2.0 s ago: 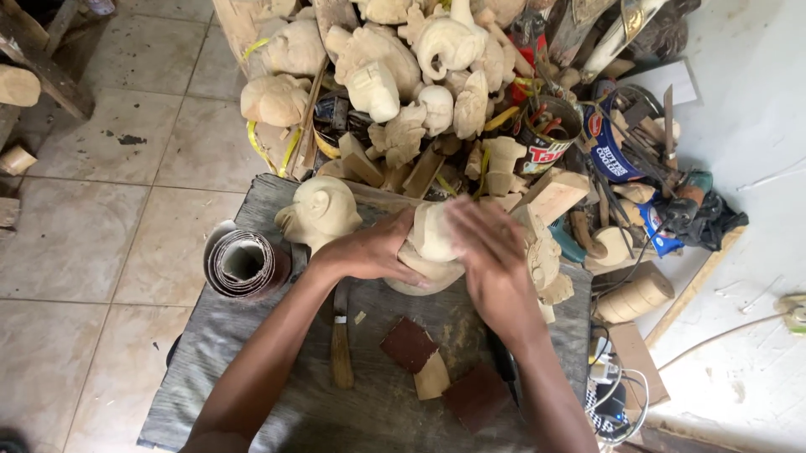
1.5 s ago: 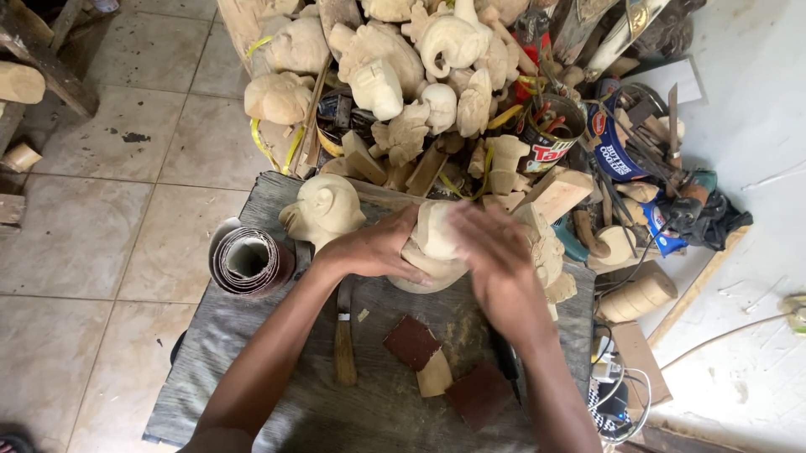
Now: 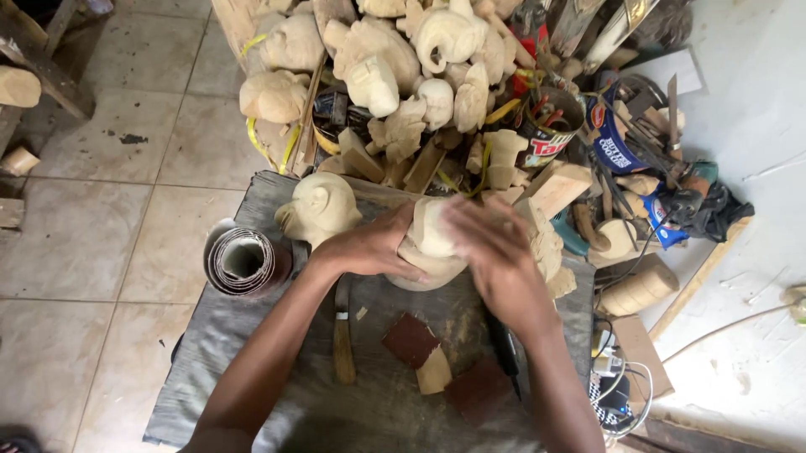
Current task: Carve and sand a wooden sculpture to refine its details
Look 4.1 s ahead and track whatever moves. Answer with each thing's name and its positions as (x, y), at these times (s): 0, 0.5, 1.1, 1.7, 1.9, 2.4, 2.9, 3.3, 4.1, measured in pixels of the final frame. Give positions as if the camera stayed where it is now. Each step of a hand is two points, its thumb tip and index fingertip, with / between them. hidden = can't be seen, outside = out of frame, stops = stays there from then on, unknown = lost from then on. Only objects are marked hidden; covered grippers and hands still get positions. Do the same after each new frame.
small maroon sandpaper piece: (451, 216) (519, 209) (443, 215) (435, 221) (450, 202) (453, 207) (453, 206) (420, 229) (454, 204)
right hand: (453, 244)/(439, 220) (543, 227)/(517, 195) (452, 238)/(442, 216) (446, 246)/(441, 225) (454, 234)/(446, 203) (455, 226)/(448, 208) (449, 237)/(449, 214) (452, 248)/(440, 222) (460, 230)/(452, 205)

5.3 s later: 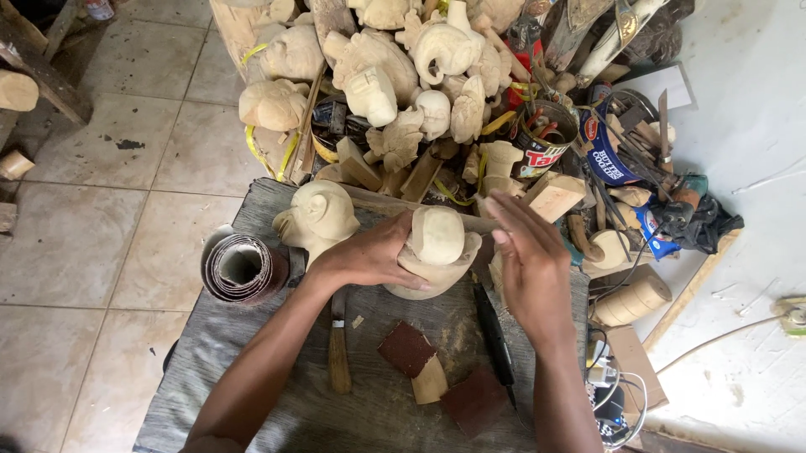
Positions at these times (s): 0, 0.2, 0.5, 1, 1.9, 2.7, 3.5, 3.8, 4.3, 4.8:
small maroon sandpaper piece: (485, 210) (488, 212) (476, 209) (442, 216) (453, 212) (447, 221) (481, 228) (455, 321) (438, 322) (438, 322)
black rotary carving tool: (492, 331) (492, 331) (492, 331) (492, 331) (492, 331) (492, 331) (492, 331) (492, 331) (489, 333) (481, 347)
left hand: (436, 293)/(433, 217) (428, 291)/(433, 210) (450, 285)/(443, 205) (453, 266)/(419, 204) (444, 272)/(415, 212) (452, 270)/(418, 203) (455, 273)/(418, 197) (446, 281)/(416, 204) (444, 278)/(435, 200) (421, 296)/(430, 218)
right hand: (499, 228)/(487, 202) (509, 230)/(490, 207) (484, 235)/(469, 206) (449, 249)/(437, 227) (455, 231)/(448, 214) (454, 244)/(448, 224) (491, 245)/(473, 219) (447, 314)/(437, 304) (486, 346)/(494, 326) (489, 360)/(498, 311)

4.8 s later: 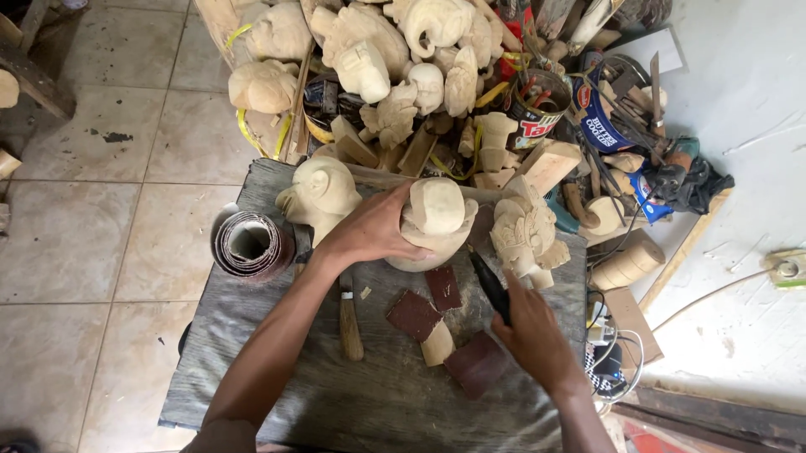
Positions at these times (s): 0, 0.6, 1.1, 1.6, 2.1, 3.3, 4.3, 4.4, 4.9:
black rotary carving tool: (492, 288) (492, 254) (479, 234) (487, 208) (494, 214) (518, 240) (481, 244) stops
left hand: (427, 261)/(432, 185) (430, 265)/(425, 188) (426, 265)/(424, 189) (427, 265)/(427, 188) (431, 264)/(427, 184) (432, 261)/(427, 174) (447, 249)/(438, 166) stops
right hand: (494, 319)/(501, 273) (518, 261)/(505, 221) (488, 262)/(500, 183) (487, 262)/(501, 181) (482, 269)/(511, 172) (525, 260)/(531, 228) (483, 267)/(476, 260) (482, 265)/(479, 256) (487, 270)/(480, 257)

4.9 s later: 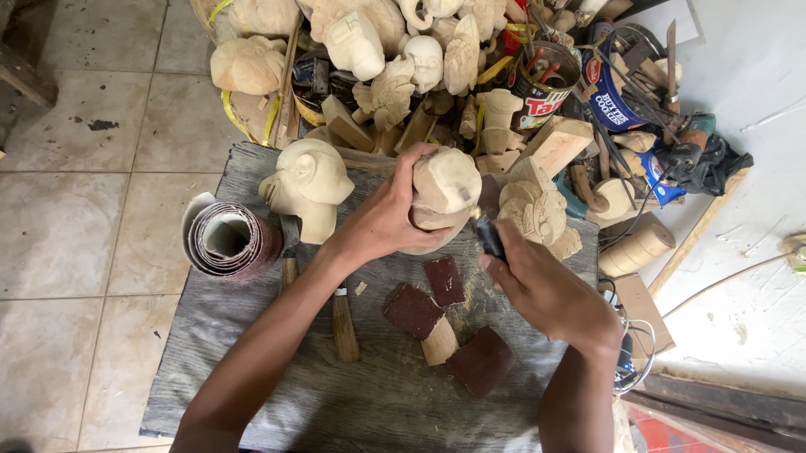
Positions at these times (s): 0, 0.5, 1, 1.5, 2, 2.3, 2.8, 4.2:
black rotary carving tool: (490, 240) (501, 231) (498, 236) (499, 235) (505, 232) (497, 240) (494, 239) (514, 239)
left hand: (449, 236)/(436, 140) (452, 237)/(436, 142) (449, 237)/(434, 141) (449, 233)/(436, 140) (448, 236)/(434, 141) (447, 237)/(433, 142) (445, 238)/(434, 145) (457, 214)/(417, 149)
right hand: (494, 263)/(486, 248) (503, 255)/(494, 241) (501, 258)/(491, 248) (499, 263)/(490, 245) (505, 261)/(495, 236) (499, 266)/(487, 237) (496, 262)/(483, 233) (518, 259)/(509, 240)

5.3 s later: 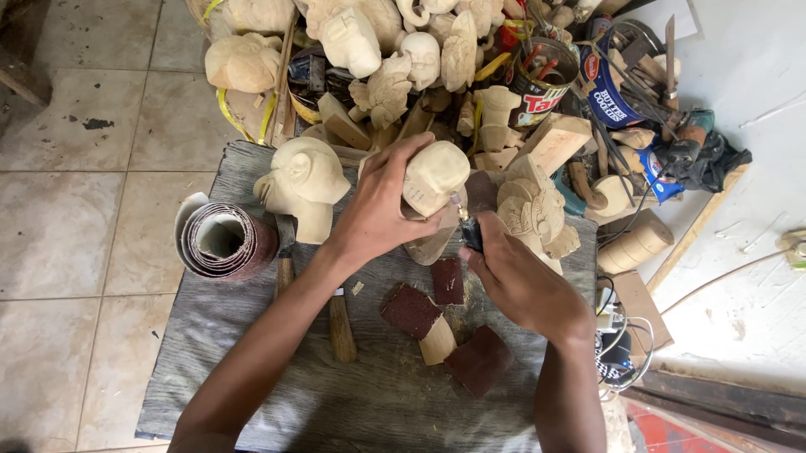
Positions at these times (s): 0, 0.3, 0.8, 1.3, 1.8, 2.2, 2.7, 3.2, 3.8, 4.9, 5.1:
pale wooden bust sculpture: (432, 198) (432, 197) (430, 198) (431, 198) (430, 197) (430, 198) (429, 197) (430, 197) (424, 215) (417, 215) (416, 216)
black rotary carving tool: (471, 234) (466, 232) (467, 227) (469, 225) (468, 226) (468, 224) (467, 224) (472, 222) (504, 207) (489, 192) (490, 191)
left hand: (441, 220)/(425, 138) (440, 215)/(430, 140) (430, 220)/(430, 143) (428, 223)/(428, 142) (433, 221)/(430, 142) (433, 222)/(426, 143) (435, 215)/(429, 141) (435, 219)/(428, 144) (424, 207)/(409, 140) (417, 194)/(409, 135) (416, 193)/(408, 133)
right hand: (473, 254)/(468, 241) (467, 252)/(464, 237) (465, 242)/(464, 229) (467, 244)/(465, 227) (469, 244)/(469, 227) (461, 246)/(459, 228) (464, 242)/(460, 227) (464, 237)/(462, 227) (499, 219)/(501, 200) (493, 191)/(476, 191) (496, 184)/(477, 183)

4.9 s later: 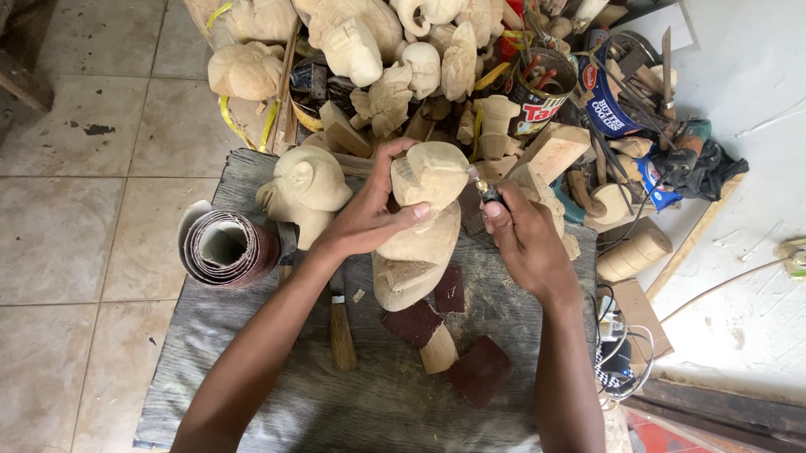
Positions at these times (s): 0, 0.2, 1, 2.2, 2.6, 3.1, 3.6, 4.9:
left hand: (419, 203)/(412, 144) (419, 202)/(411, 143) (418, 202)/(411, 142) (409, 194)/(403, 138) stops
right hand: (496, 200)/(478, 200) (499, 193)/(479, 192) (491, 197)/(473, 200) (496, 214)/(479, 200) (491, 211)/(486, 198) (486, 220)/(487, 194) (495, 209)/(488, 187) (488, 207)/(476, 175)

